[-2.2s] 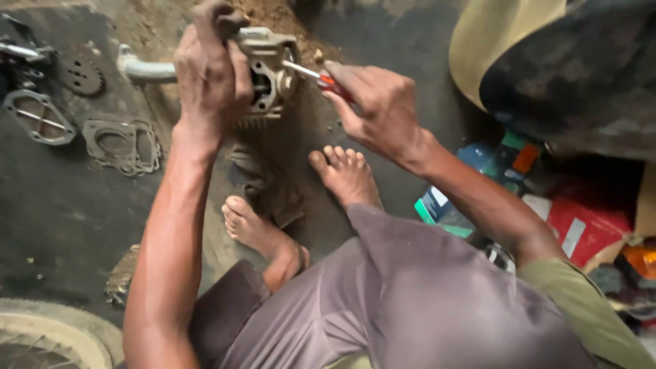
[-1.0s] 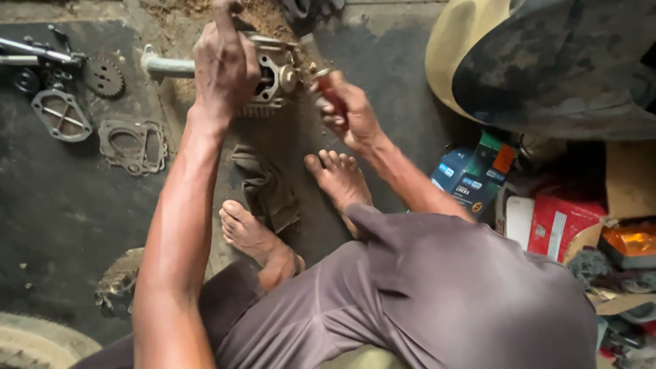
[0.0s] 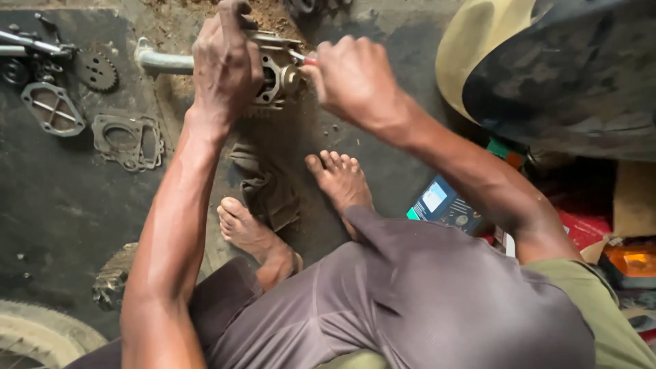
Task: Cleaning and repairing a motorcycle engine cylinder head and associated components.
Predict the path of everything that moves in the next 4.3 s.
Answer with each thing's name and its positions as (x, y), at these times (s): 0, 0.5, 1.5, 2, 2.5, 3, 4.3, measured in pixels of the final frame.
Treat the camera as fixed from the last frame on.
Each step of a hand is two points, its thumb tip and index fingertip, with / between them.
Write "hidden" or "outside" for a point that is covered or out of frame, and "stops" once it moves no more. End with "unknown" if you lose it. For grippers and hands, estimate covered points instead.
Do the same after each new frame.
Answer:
red-handled screwdriver: (310, 60) (333, 65) (316, 61) (301, 24) (317, 58) (359, 52) (330, 57)
left hand: (242, 37)/(242, 4) (241, 30)/(236, 4) (240, 38)/(237, 5) (249, 39)/(241, 7) (242, 35)/outside (247, 33)/(247, 8) (244, 30)/(252, 8)
right hand: (308, 62)/(326, 56) (334, 73)/(336, 67) (318, 59)/(331, 67) (310, 35)/(319, 44) (317, 61)/(325, 56) (362, 53)/(360, 54) (329, 64)/(336, 57)

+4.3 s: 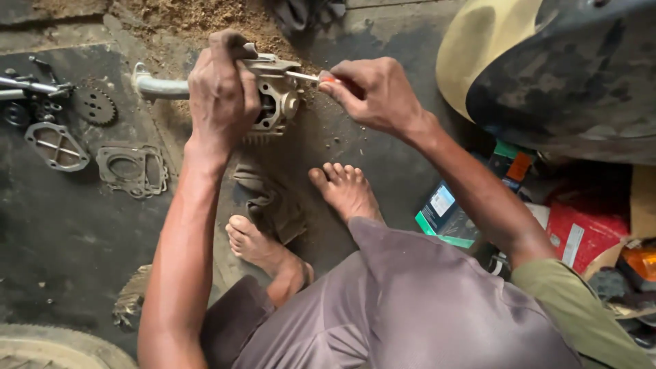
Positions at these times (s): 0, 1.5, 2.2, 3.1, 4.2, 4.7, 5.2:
red-handled screwdriver: (324, 80) (325, 68) (352, 67) (362, 65) (331, 57) (289, 58) (302, 65)
left hand: (235, 61)/(240, 40) (225, 61)/(231, 42) (228, 64)/(232, 44) (224, 66)/(225, 41) (219, 65)/(220, 43) (226, 67)/(222, 45) (222, 69)/(220, 50)
right hand: (323, 88)/(331, 79) (322, 73)/(329, 69) (342, 68)/(352, 68) (366, 81)/(368, 54) (332, 63)/(329, 54) (292, 66)/(295, 57) (304, 71)/(312, 60)

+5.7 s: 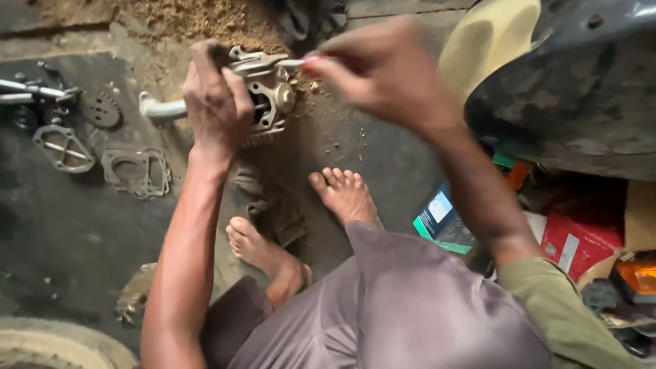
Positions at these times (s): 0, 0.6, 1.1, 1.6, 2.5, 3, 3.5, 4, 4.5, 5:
red-handled screwdriver: (311, 65) (302, 59) (299, 64) (300, 70) (319, 59) (313, 69) (316, 66) (323, 70) (362, 83) (316, 87)
left hand: (222, 76)/(219, 57) (220, 76)/(218, 57) (225, 80)/(221, 59) (228, 81)/(227, 64) (221, 79)/(218, 62) (223, 80)/(220, 59) (224, 80)/(222, 58) (225, 80)/(223, 58) (237, 84)/(233, 64) (228, 88)/(227, 69)
right hand: (311, 64)/(318, 57) (302, 63)/(314, 57) (296, 75)/(315, 74) (302, 68)/(310, 66) (313, 66)/(321, 61) (313, 69)/(318, 57) (319, 75)/(310, 58) (327, 79)/(317, 62) (375, 83)/(367, 71) (320, 95)/(316, 75)

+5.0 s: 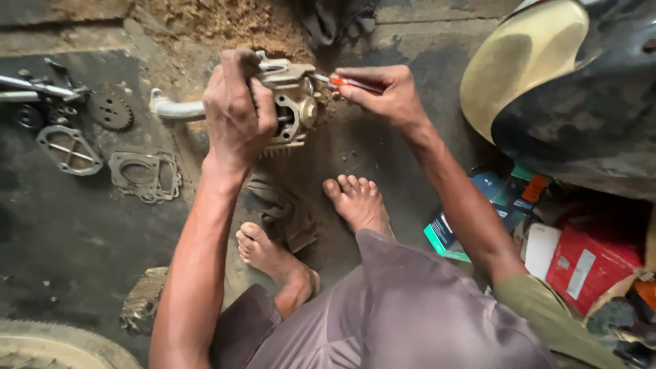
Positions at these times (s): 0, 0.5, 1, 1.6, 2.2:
red-handled screwdriver: (340, 82) (344, 80) (336, 72) (348, 85) (391, 135)
metal cylinder head with intake pipe: (275, 106) (272, 104) (271, 101) (272, 102) (264, 114)
left hand: (251, 80)/(253, 60) (246, 77)/(246, 56) (243, 76)/(247, 57) (247, 76)/(249, 59) (242, 83)/(239, 65)
right hand: (346, 91)/(341, 69) (351, 87)/(346, 64) (344, 79)/(338, 62) (358, 83)/(345, 76) (401, 141)/(395, 128)

